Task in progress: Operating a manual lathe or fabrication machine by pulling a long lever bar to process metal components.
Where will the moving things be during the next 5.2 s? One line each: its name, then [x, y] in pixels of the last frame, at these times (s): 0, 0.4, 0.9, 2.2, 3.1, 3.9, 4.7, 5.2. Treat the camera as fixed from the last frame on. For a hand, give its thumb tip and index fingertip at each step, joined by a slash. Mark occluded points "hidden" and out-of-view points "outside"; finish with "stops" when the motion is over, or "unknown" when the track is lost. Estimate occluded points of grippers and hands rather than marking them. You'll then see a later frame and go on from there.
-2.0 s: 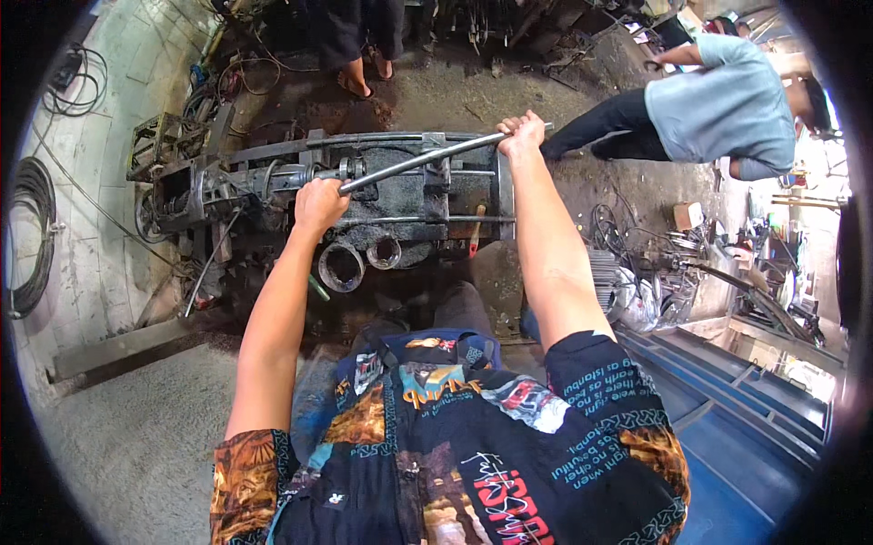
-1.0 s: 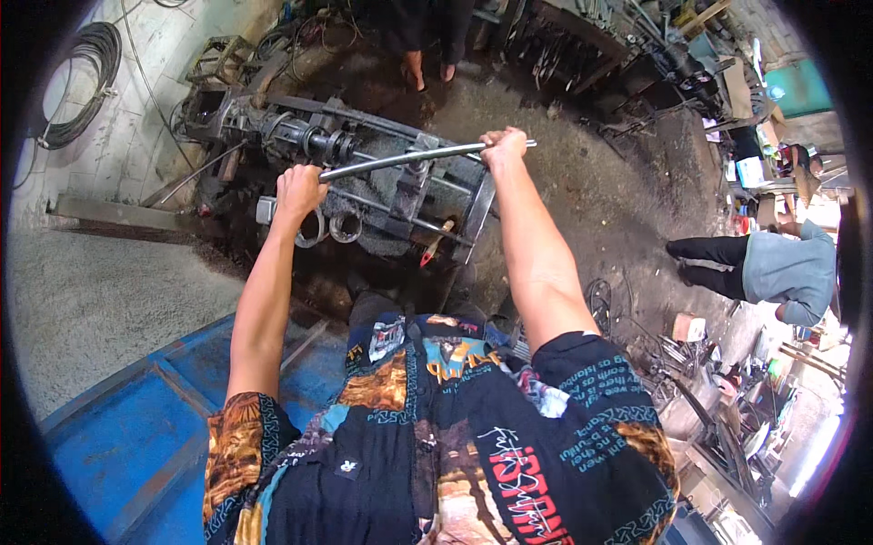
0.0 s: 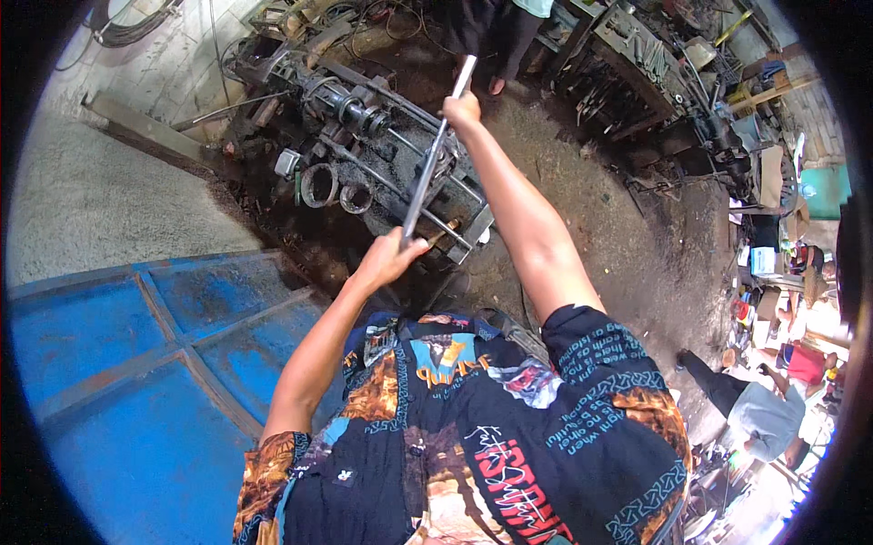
short metal rod workpiece: [443, 172] [443, 172] [443, 172] [453, 179] [522, 221] [518, 167] [476, 193] [461, 204]
left hand: [416, 241]/[403, 247] [270, 209]/[274, 203] [275, 211]/[278, 205] [357, 231]/[349, 213] [420, 212]/[421, 195] [513, 191]/[510, 177] [440, 150]/[448, 144] [430, 176]/[436, 172]
right hand: [446, 96]/[453, 96] [385, 164]/[393, 169] [433, 121]/[459, 131] [467, 193]/[466, 185] [550, 238]/[548, 230] [535, 183]/[539, 172] [490, 221]/[490, 209] [471, 224]/[476, 218]

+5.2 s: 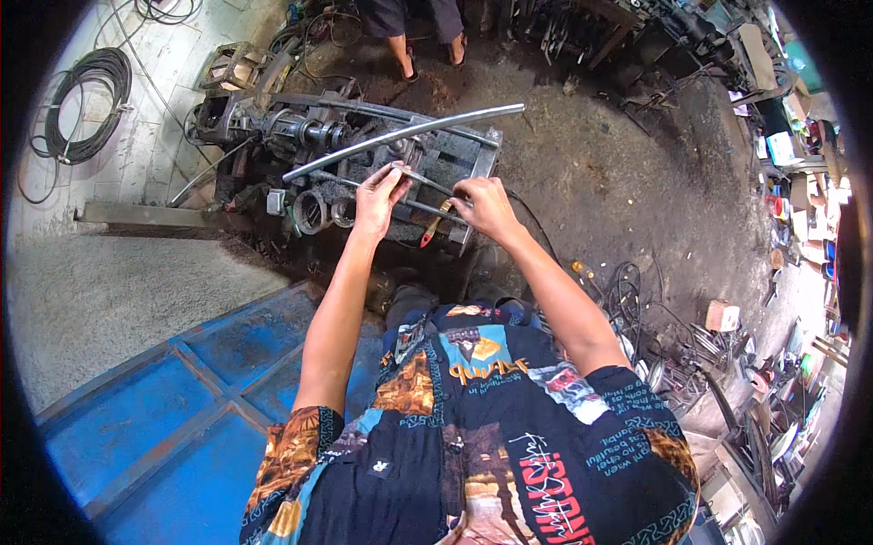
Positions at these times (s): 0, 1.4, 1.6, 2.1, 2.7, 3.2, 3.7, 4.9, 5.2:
short metal rod workpiece: [436, 187] [427, 161] [426, 164] [414, 159] [401, 156] [407, 157] [417, 159] stops
left hand: [396, 171]/[401, 165] [371, 185]/[372, 177] [381, 167]/[386, 169] [396, 165]/[398, 162] [384, 150]/[391, 151] [381, 152]/[387, 154] [384, 150]/[388, 155] stops
right hand: [454, 203]/[459, 194] [438, 171]/[433, 162] [433, 175]/[433, 162] [446, 187]/[443, 172] [439, 185]/[438, 167] [449, 148]/[451, 120] [408, 219]/[410, 200] [412, 192]/[423, 159] [400, 208]/[402, 176]

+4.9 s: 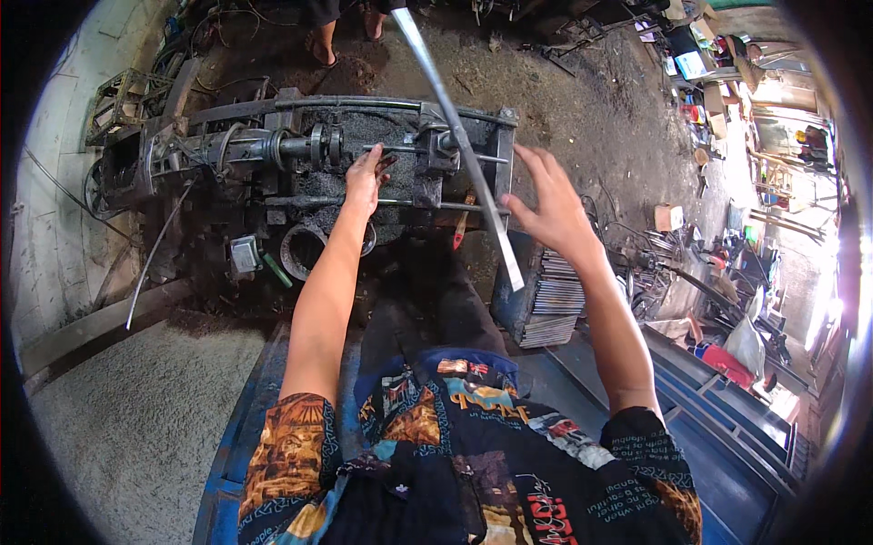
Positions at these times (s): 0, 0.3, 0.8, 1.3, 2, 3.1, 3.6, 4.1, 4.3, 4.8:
long steel T-handle bar: [461, 140] [454, 142] [452, 144] [451, 144] [444, 130] [437, 128] [451, 131] stops
left hand: [378, 148]/[382, 148] [378, 145]/[382, 147] [381, 145]/[384, 150] [355, 189]/[359, 191] [356, 137]/[343, 132] [363, 129]/[362, 113] [350, 135]/[349, 117] [321, 260]/[300, 232] [314, 281]/[293, 258] [295, 262]/[280, 237]
right hand: [509, 202]/[515, 162] [483, 222]/[477, 183] [487, 133]/[494, 110] [509, 111]/[508, 102] [525, 139]/[528, 136] [531, 163]/[534, 162] [529, 170]/[538, 151] [456, 275]/[455, 269] [453, 261]/[450, 256] [436, 254]/[433, 248]

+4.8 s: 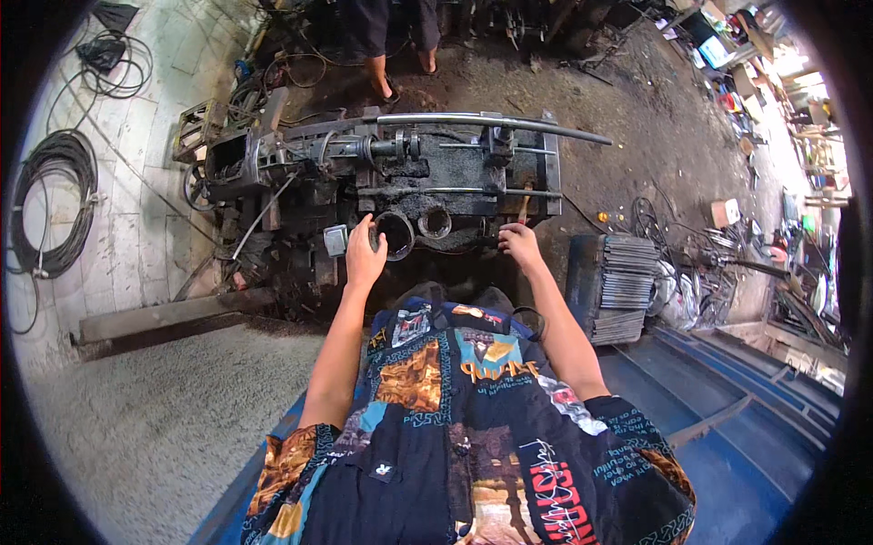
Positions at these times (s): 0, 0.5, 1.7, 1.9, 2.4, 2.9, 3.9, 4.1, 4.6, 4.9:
long thin metal rod: [261, 215] [261, 215] [276, 220] [234, 221] [226, 203] [231, 194] [229, 189] [230, 188] [231, 192] [228, 203]
metal pulley wheel: [196, 187] [196, 187] [196, 187] [196, 187] [214, 185] [208, 182] stops
left hand: [382, 235]/[369, 215] [373, 219]/[362, 195] [210, 171]/[203, 153] [196, 171]/[188, 160] [211, 167]/[204, 167] [205, 168]/[206, 173] [196, 151]/[197, 149] [190, 157]/[190, 152] [191, 166]/[189, 163] [190, 166]/[187, 163]
right hand: [502, 233]/[499, 229] [456, 227]/[453, 223] [298, 196]/[294, 195] [267, 200]/[264, 195] [246, 187]/[256, 178] [250, 179]/[258, 174] [250, 181]/[257, 175] [251, 182]/[258, 176] [250, 185]/[259, 180] [242, 192]/[251, 186]

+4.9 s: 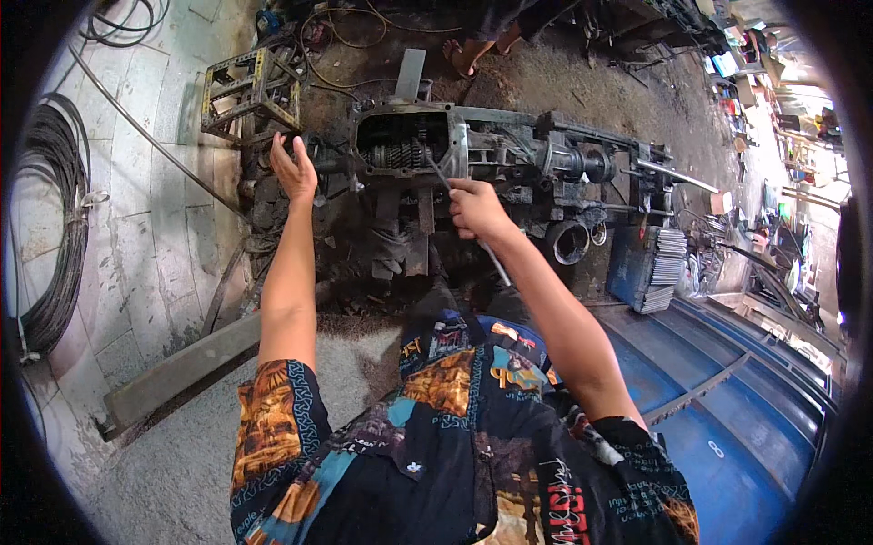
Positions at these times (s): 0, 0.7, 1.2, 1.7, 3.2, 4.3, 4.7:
long thin metal rod: [471, 215] [477, 215] [466, 198] [467, 201] [476, 191] [427, 212] [422, 222]
left hand: [297, 136]/[276, 131] [280, 129]/[278, 129] [293, 124]/[281, 126] [291, 134]/[274, 128] [295, 128]/[274, 126] [268, 136]/[263, 133] [283, 145]/[268, 144]
right hand: [452, 192]/[445, 182] [463, 182]/[462, 175] [458, 178]/[459, 167] [457, 177]/[457, 165] [459, 171]/[454, 163] [420, 180]/[418, 176] [418, 191]/[414, 188]

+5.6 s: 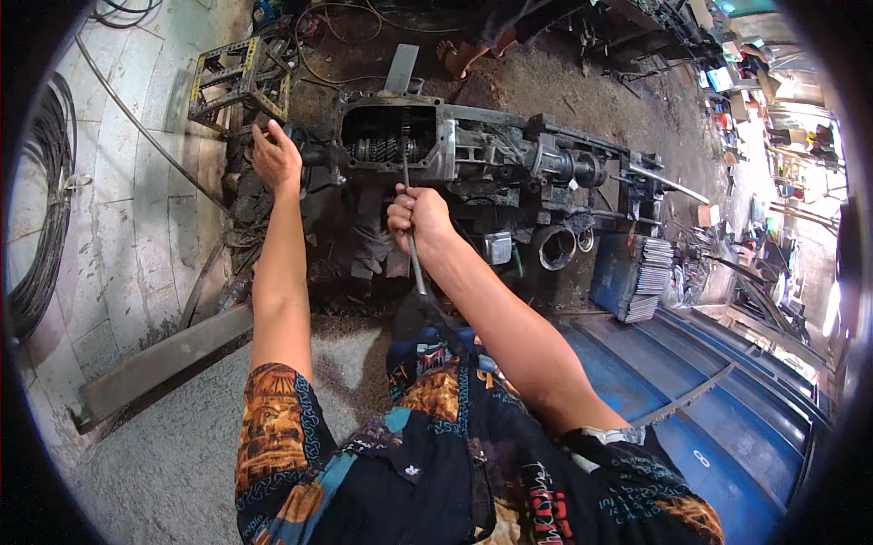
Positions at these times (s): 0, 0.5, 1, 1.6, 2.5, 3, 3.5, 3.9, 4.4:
long thin metal rod: [409, 218] [472, 240] [561, 251] [548, 240] [533, 239] stops
left hand: [275, 119]/[255, 124] [289, 130]/[288, 129] [401, 152]/[394, 143] [442, 178]/[431, 146] [471, 195]/[465, 163] [466, 205]/[454, 181] [504, 260]/[488, 250] [512, 272]/[496, 271] [502, 263]/[506, 269]
right hand: [407, 188]/[402, 186] [458, 229]/[448, 216] [545, 238]/[541, 220] [524, 209]/[519, 210] [514, 197]/[506, 210] [563, 212]/[547, 216] [648, 224]/[640, 224] [651, 202]/[649, 194] [647, 178]/[645, 170]

